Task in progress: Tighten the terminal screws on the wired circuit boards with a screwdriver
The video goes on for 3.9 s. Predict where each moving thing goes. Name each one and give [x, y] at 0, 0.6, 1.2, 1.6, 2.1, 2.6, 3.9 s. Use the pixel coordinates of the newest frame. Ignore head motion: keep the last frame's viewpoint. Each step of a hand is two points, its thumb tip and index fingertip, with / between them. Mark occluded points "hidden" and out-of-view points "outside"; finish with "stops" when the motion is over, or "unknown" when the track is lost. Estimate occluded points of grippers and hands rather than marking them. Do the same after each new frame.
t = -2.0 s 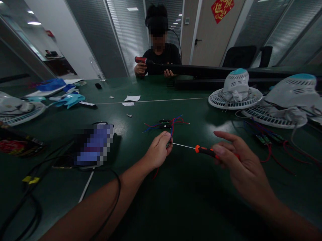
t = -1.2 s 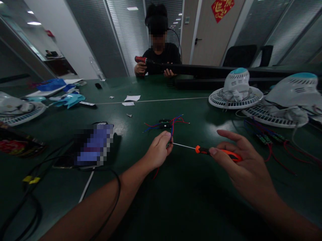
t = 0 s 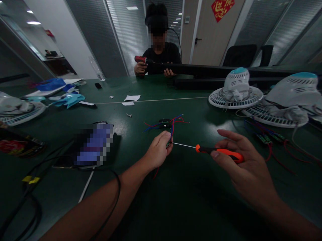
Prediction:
orange and black screwdriver: [207, 150] [206, 151] [205, 150] [204, 151] [204, 148] [206, 144] [267, 131]
green circuit board with red and blue wires: [169, 143] [169, 143] [168, 142] [169, 141] [172, 134] [171, 132] [168, 132]
left hand: [171, 132]/[173, 142] [171, 131]/[172, 141] [169, 131]/[173, 140] [172, 130]/[178, 137] [175, 136]/[175, 130] [167, 132]/[168, 129] [178, 151]/[176, 150]
right hand: [212, 147]/[216, 133] [212, 143]/[213, 134] [209, 149]/[213, 134] [207, 146]/[205, 138] [207, 144]/[203, 142] [209, 140]/[204, 142] [258, 135]/[257, 130]

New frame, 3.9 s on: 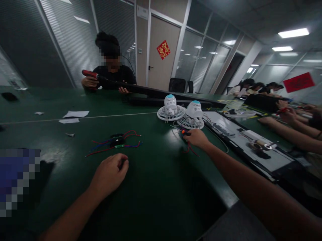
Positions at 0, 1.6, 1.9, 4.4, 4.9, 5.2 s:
orange and black screwdriver: [185, 133] [145, 161] [142, 164] hidden hidden hidden
green circuit board with red and blue wires: [185, 139] [109, 158] [108, 157] [110, 160] stops
left hand: [127, 160]/[127, 161] [108, 147]/[115, 158] [109, 145]/[116, 159] [110, 149]/[114, 165] [112, 148]/[115, 165] [112, 147]/[115, 164]
right hand: [181, 137]/[182, 134] [148, 161]/[143, 160] [145, 163]/[141, 164] unknown

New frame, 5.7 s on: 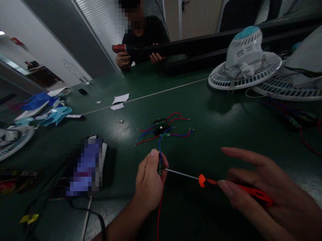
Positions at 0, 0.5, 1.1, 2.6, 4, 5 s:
orange and black screwdriver: [211, 182] [211, 183] [214, 178] hidden [215, 174] [212, 174]
right hand: [222, 178]/[219, 152] [222, 183]/[218, 157] [227, 165]/[213, 158] unknown

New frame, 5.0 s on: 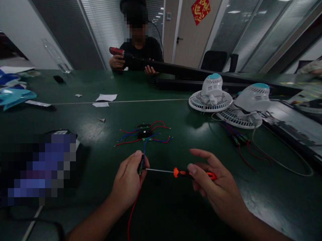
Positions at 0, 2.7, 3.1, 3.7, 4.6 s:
right hand: [189, 164]/[188, 155] [202, 157]/[190, 154] [189, 167]/[190, 153] [199, 160]/[189, 155] [198, 161]/[190, 155]

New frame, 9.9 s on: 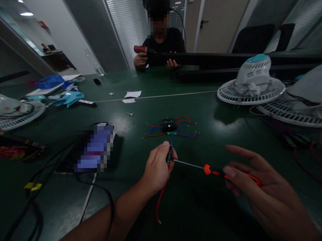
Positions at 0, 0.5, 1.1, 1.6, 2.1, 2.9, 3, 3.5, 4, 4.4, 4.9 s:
right hand: [223, 165]/[223, 149] [241, 161]/[222, 156] [228, 170]/[225, 153] [228, 161]/[217, 155] [225, 169]/[222, 153] [226, 168]/[222, 152] [227, 168]/[224, 153] [230, 159]/[216, 157] [222, 167]/[219, 153] [227, 168]/[223, 152] [226, 167]/[221, 152]

